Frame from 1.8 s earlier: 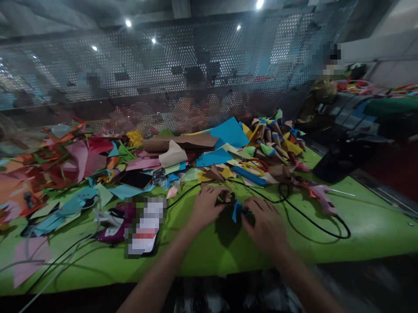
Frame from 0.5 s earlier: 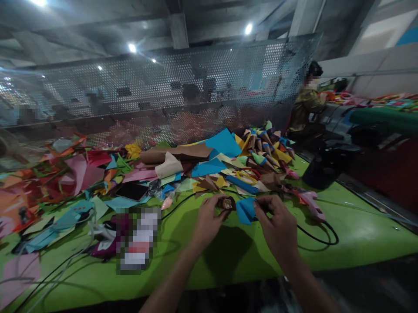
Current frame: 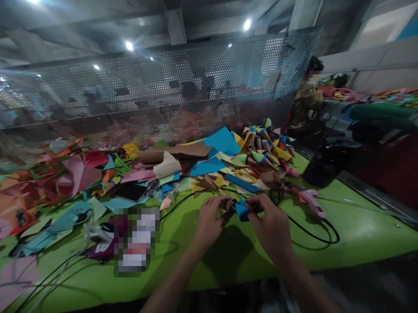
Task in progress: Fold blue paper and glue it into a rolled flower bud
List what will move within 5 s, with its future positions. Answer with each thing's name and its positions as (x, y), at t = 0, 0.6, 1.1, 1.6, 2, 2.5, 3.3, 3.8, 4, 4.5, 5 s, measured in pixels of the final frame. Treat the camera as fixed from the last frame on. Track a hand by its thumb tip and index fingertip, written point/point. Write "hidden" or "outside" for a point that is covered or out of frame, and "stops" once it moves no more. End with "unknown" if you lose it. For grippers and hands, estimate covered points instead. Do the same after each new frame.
folded blue paper: (241, 210) (239, 217) (237, 218) (237, 221) (237, 222) (237, 222) (239, 224) (238, 225) (238, 224) (238, 220) (237, 219)
left hand: (230, 211)/(231, 199) (226, 211)/(232, 204) (230, 209)/(231, 207) (228, 214)/(233, 213) (230, 213)/(234, 215) (229, 213)/(233, 213) (231, 214)/(235, 213) (230, 214)/(234, 212) (230, 214)/(234, 212) (226, 213)/(231, 209) (225, 213)/(229, 206)
right hand: (250, 206)/(248, 205) (249, 214)/(238, 210) (242, 211)/(234, 209) (239, 208)/(237, 211) (239, 208)/(239, 213) (240, 209)/(235, 207) (236, 210)/(234, 211) (232, 208)/(232, 211) (232, 207)/(231, 211) (227, 203)/(228, 203) (230, 204)/(230, 202)

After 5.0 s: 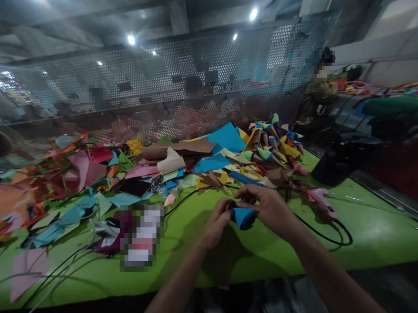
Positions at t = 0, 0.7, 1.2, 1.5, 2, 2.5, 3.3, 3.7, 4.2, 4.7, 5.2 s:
folded blue paper: (244, 217) (244, 223) (244, 221) (243, 218) (234, 201) (234, 195) (226, 203) (228, 206) (230, 209) (235, 214) (237, 215)
left hand: (231, 211)/(235, 204) (235, 211)/(239, 208) (233, 209)/(237, 207) (232, 208)/(236, 204) (225, 199)/(228, 195) (229, 202)/(230, 194) (231, 207)/(229, 197) (233, 213)/(230, 198) (233, 216)/(230, 199) (241, 221)/(233, 201) (244, 222)/(235, 205)
right hand: (237, 202)/(236, 200) (236, 204)/(238, 209) (234, 203)/(238, 206) (233, 203)/(233, 206) (244, 197)/(241, 193) (238, 202)/(240, 204) (235, 211)/(231, 214) (245, 208)/(234, 200) (246, 209)/(234, 199) (236, 205)/(234, 202) (237, 200)/(236, 207)

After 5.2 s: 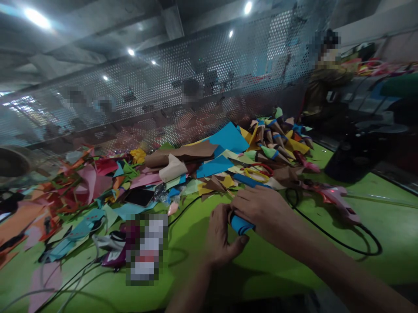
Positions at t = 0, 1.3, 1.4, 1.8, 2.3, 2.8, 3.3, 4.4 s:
folded blue paper: (241, 224) (223, 210) (223, 210) (224, 211) (224, 211) (226, 212) (227, 212) (228, 216)
left hand: (248, 233)/(239, 212) (224, 214)/(226, 204) (223, 213)/(224, 205) (223, 216)/(228, 206) (225, 216)/(228, 204) (227, 217)/(230, 208) (229, 216)/(231, 208) (234, 226)/(227, 205)
right hand: (239, 208)/(239, 216) (235, 214)/(233, 219) (235, 213)/(235, 219) (236, 213)/(235, 217) (239, 213)/(237, 218) (243, 216)/(240, 221) stops

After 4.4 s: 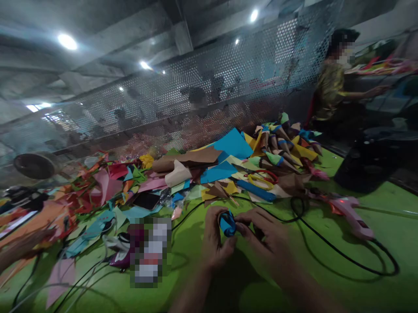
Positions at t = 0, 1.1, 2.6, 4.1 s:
pink hot glue gun: (346, 210) (346, 210) (346, 210) (354, 204)
brown paper scrap: (293, 183) (293, 183) (293, 183) (293, 160)
left hand: (233, 234)/(228, 212) (235, 241)/(230, 215) (226, 234)/(228, 214) (221, 233)/(225, 213)
right hand: (241, 224)/(235, 223) (239, 219)/(236, 225) (250, 228)/(235, 214) (335, 231)/(328, 212)

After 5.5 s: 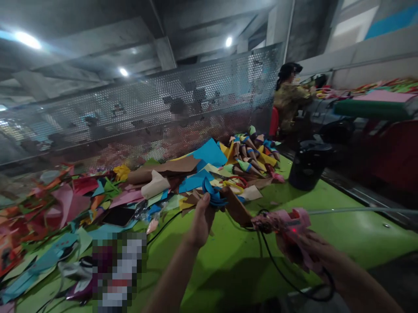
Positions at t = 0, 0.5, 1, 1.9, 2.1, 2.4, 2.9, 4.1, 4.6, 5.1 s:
folded blue paper: (214, 195) (249, 168) (223, 215) (210, 228) (209, 228) (209, 228) (208, 228) (209, 224) stops
pink hot glue gun: (292, 225) (355, 219) (292, 218) (253, 225) (252, 226) (253, 229) (253, 230) (255, 230) stops
brown paper scrap: (237, 208) (260, 180) stops
left hand: (210, 191)/(220, 189) (248, 168)/(251, 167) (218, 221)/(227, 212) (204, 234)/(216, 222) (205, 234)/(216, 222) (205, 234)/(216, 221) (205, 234)/(214, 220) (204, 227)/(214, 217) stops
right hand: (294, 233)/(283, 240) (346, 226)/(330, 226) (283, 230)/(273, 235) (248, 244)/(244, 241) (247, 243)/(241, 238) (247, 247)/(238, 233) (248, 244)/(239, 236) (255, 245)/(246, 231) (255, 245)/(250, 231) (257, 248)/(252, 230)

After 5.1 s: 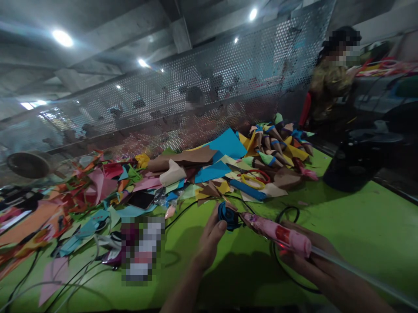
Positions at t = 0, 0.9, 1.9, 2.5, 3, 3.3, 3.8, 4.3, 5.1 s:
folded blue paper: (228, 217) (226, 219) (227, 218) (225, 216) (213, 217) (213, 220) (217, 229) (219, 233) (220, 234)
pink hot glue gun: (282, 235) (280, 230) (286, 233) (297, 231) (348, 209) (346, 214) (340, 225) stops
left hand: (222, 220)/(232, 211) (220, 223)/(229, 211) (219, 222)/(232, 212) (220, 220)/(231, 212) (209, 219)/(219, 215) (207, 225)/(220, 216) (214, 236)/(225, 220) (216, 241)/(227, 223) (216, 244)/(228, 225)
right hand: (283, 251)/(275, 229) (277, 244)/(267, 231) (284, 247)/(273, 234) (287, 243)/(277, 241) (345, 208)/(350, 224) unknown

